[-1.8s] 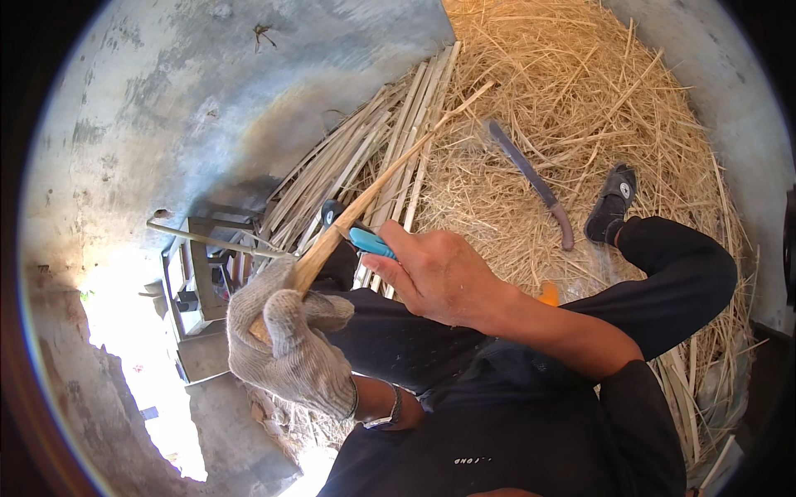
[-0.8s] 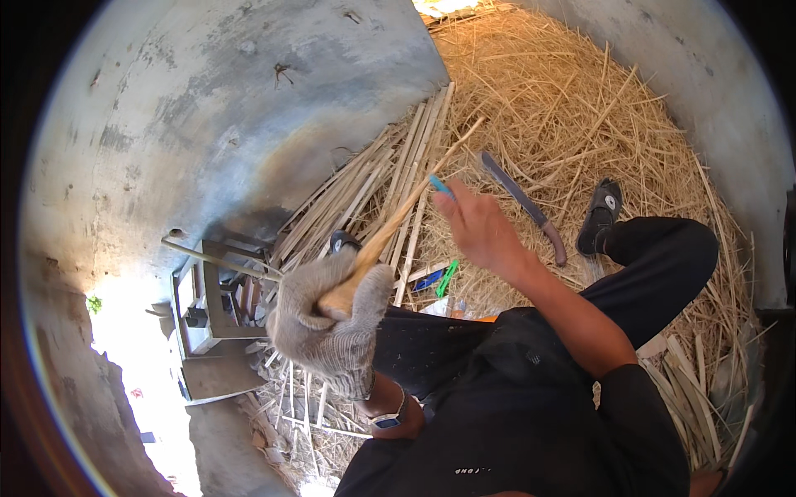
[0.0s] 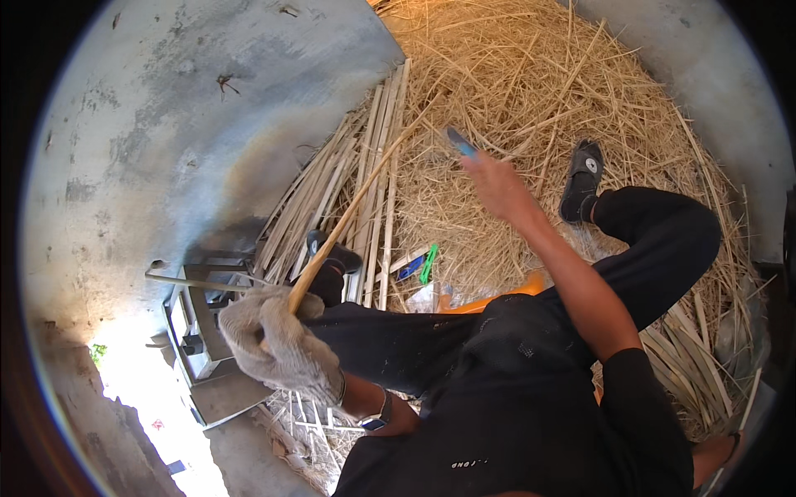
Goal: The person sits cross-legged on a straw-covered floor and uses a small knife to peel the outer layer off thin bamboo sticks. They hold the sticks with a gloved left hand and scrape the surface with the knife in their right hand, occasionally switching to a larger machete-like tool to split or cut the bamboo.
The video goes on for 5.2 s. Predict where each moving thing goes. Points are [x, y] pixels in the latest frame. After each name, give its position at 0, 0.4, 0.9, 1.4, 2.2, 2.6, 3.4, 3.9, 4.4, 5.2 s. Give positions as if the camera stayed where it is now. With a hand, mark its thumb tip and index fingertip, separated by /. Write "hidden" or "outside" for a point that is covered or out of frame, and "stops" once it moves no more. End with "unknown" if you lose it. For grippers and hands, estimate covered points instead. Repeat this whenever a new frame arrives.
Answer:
long thin bamboo stick: [358, 198] [347, 203] [345, 235] [366, 228] [393, 221] [392, 218] [382, 218] [384, 202] [379, 206] [367, 208]
light blue utility knife: [466, 149] [374, 206] [452, 152] [408, 214] [438, 163] [430, 184] [424, 193] [489, 147] [422, 164] [420, 162]
left hand: [268, 299]/[272, 308] [267, 304]/[266, 312] [276, 341]/[286, 347] [286, 341]/[283, 341] [328, 348]/[311, 346] [331, 353]/[310, 356] [320, 361]/[302, 364] [320, 355]/[299, 353] [294, 345]/[277, 360] [288, 343]/[265, 349]
right hand: [469, 163]/[470, 164] [374, 219]/[394, 214] [457, 161]/[465, 170] [409, 225]/[422, 215] [439, 174]/[441, 175] [431, 196]/[448, 191] [425, 204]/[443, 200] [486, 161]/[493, 161] [423, 177]/[434, 166] [419, 171]/[435, 174]

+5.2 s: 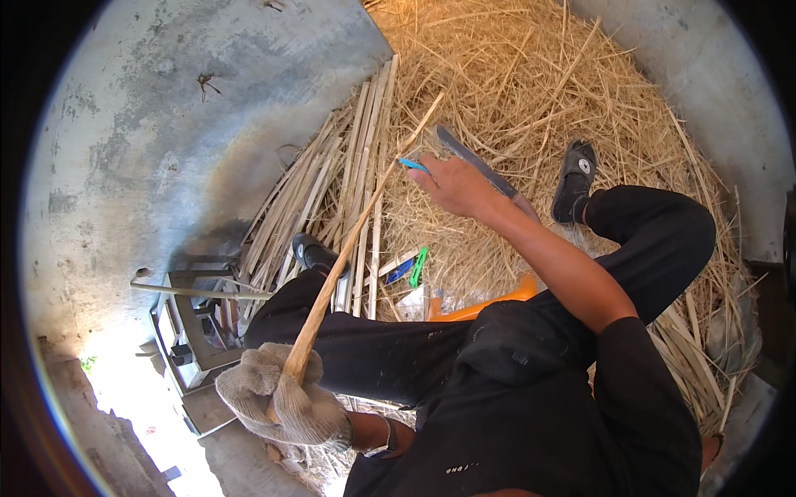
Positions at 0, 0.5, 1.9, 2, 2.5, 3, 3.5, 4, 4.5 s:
long thin bamboo stick: [362, 220] [362, 204] [254, 59] [258, 57] outside outside [314, 15] [290, 22] [285, 39]
light blue utility knife: [414, 165] [488, 238] stops
machete with brown handle: [491, 175] [488, 175] [453, 127] [454, 122] [499, 149] [488, 149] [471, 125] [444, 115] [437, 97]
left hand: [284, 369]/[260, 374] [261, 366]/[243, 363] unknown
right hand: [412, 174]/[428, 176] [496, 208]/[503, 199] [485, 196]/[493, 195] [488, 188]/[499, 188] [519, 199]/[526, 211] [501, 199]/[504, 210] [490, 188]/[492, 201] [465, 165]/[473, 174] [449, 164]/[463, 167]

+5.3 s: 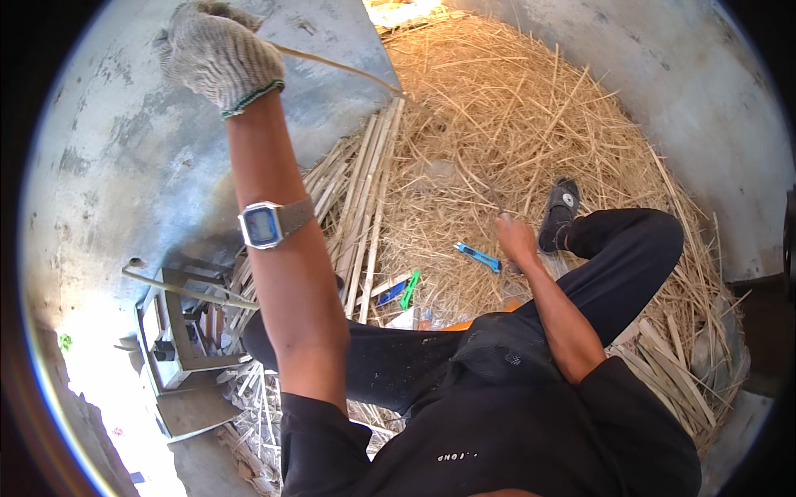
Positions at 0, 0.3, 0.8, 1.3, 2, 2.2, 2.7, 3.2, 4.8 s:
long thin bamboo stick: [326, 62] [332, 77] [321, 88] [320, 95] [323, 89] [327, 86] [330, 77] [336, 97] [395, 135]
machete with brown handle: [486, 194] [466, 168] [441, 182] [419, 162] [443, 169] [442, 139] [474, 127] [467, 173] [473, 212]
left hand: [229, 7]/[213, 14] [276, 35]/[296, 43] [289, 42]/[320, 61] [258, 60]/[291, 69] [265, 45]/[294, 56] [266, 49]/[298, 57] [273, 28]/[300, 42] [252, 13]/[287, 24] [297, 71]/[339, 85]
right hand: [493, 216]/[501, 224] [482, 207]/[483, 216] [467, 256]/[475, 244] [439, 228]/[456, 219] [459, 220]/[469, 222] [455, 214]/[465, 216] [492, 204]/[498, 208] [497, 263]/[499, 257] [501, 286]/[510, 286]

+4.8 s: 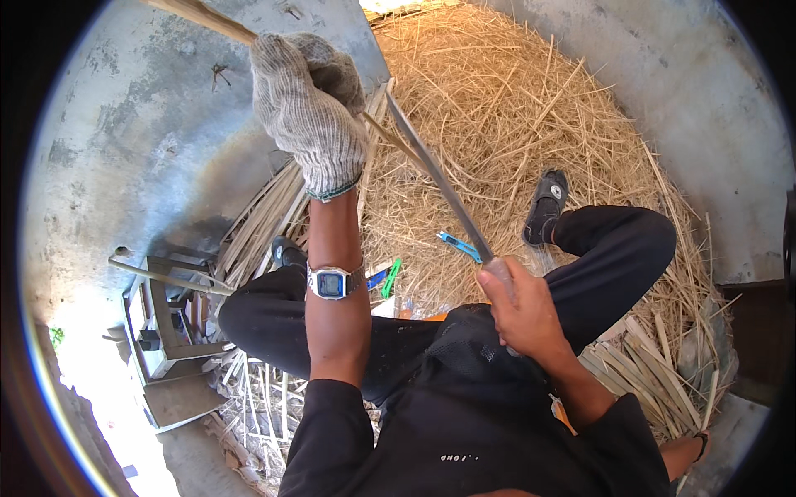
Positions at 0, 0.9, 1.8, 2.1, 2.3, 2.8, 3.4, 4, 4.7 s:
long thin bamboo stick: [362, 114] [342, 108] [310, 124] [311, 124] [310, 118] [312, 120] [311, 118] [327, 112] [354, 84]
machete with brown handle: [453, 200] [451, 157] [410, 162] [411, 189] [418, 174] [416, 176] [419, 178] [429, 173] [443, 157]
left hand: [256, 48]/[305, 63] [227, 52]/[287, 67] [201, 84]/[250, 90] [222, 67]/[275, 74] [213, 73]/[267, 79] [209, 65]/[264, 75] [219, 73]/[270, 80] [218, 62]/[277, 71] outside
right hand: [480, 280]/[490, 280] [474, 260]/[493, 250] [455, 234]/[467, 250] [437, 253]/[457, 245] [453, 218]/[458, 240] [456, 224]/[461, 243] [445, 229]/[461, 243] [455, 236]/[474, 239] [472, 218]/[493, 232]

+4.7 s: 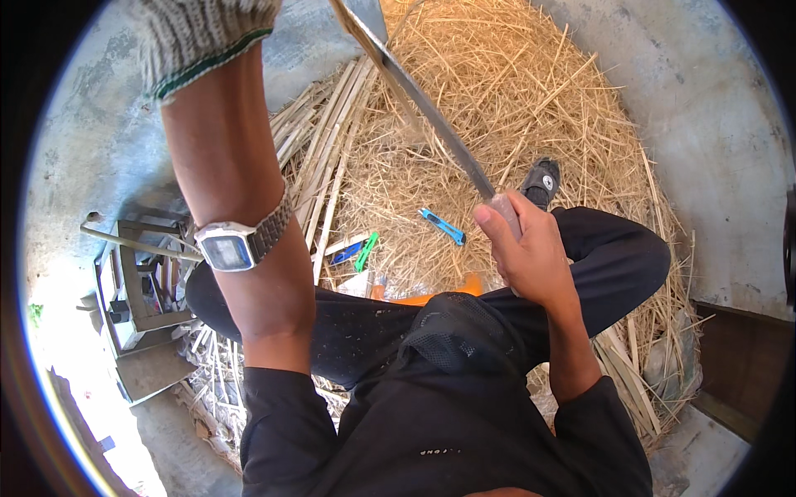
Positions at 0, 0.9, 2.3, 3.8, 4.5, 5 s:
long thin bamboo stick: [363, 41] [349, 31] [304, 57] [316, 41] [318, 43] [302, 55]
machete with brown handle: [449, 138] [430, 141] [409, 154] [448, 172] [430, 162] [435, 162]
right hand: [474, 212]/[491, 227] [448, 192]/[453, 215] [421, 195]/[432, 212] [459, 190]/[463, 219] [441, 191]/[445, 223] [445, 183]/[449, 216]

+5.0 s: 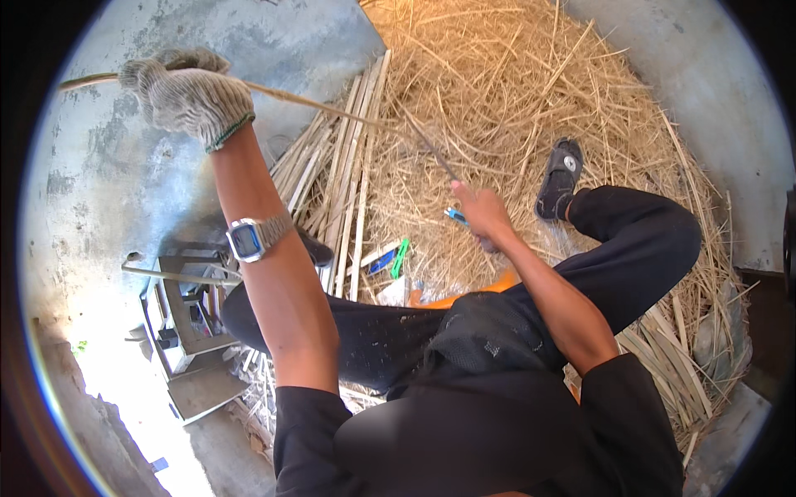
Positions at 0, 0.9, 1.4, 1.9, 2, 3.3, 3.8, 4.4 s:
long thin bamboo stick: [276, 93] [269, 101] [271, 88] [257, 111] [271, 106] hidden hidden [239, 107]
machete with brown handle: [442, 162] [428, 173] [436, 176] [422, 179] [434, 181] [441, 151] [442, 171] [463, 184]
left hand: [148, 66]/[165, 62] [111, 101]/[157, 87] [137, 71]/[169, 73] [123, 100]/[154, 91] [131, 97]/[163, 90] unknown
right hand: [455, 180]/[466, 212] [440, 193]/[453, 210] [445, 196]/[457, 212] [435, 205]/[451, 226] [446, 202]/[459, 217] [456, 184]/[465, 202] [461, 194]/[472, 218] [477, 211]/[483, 219]

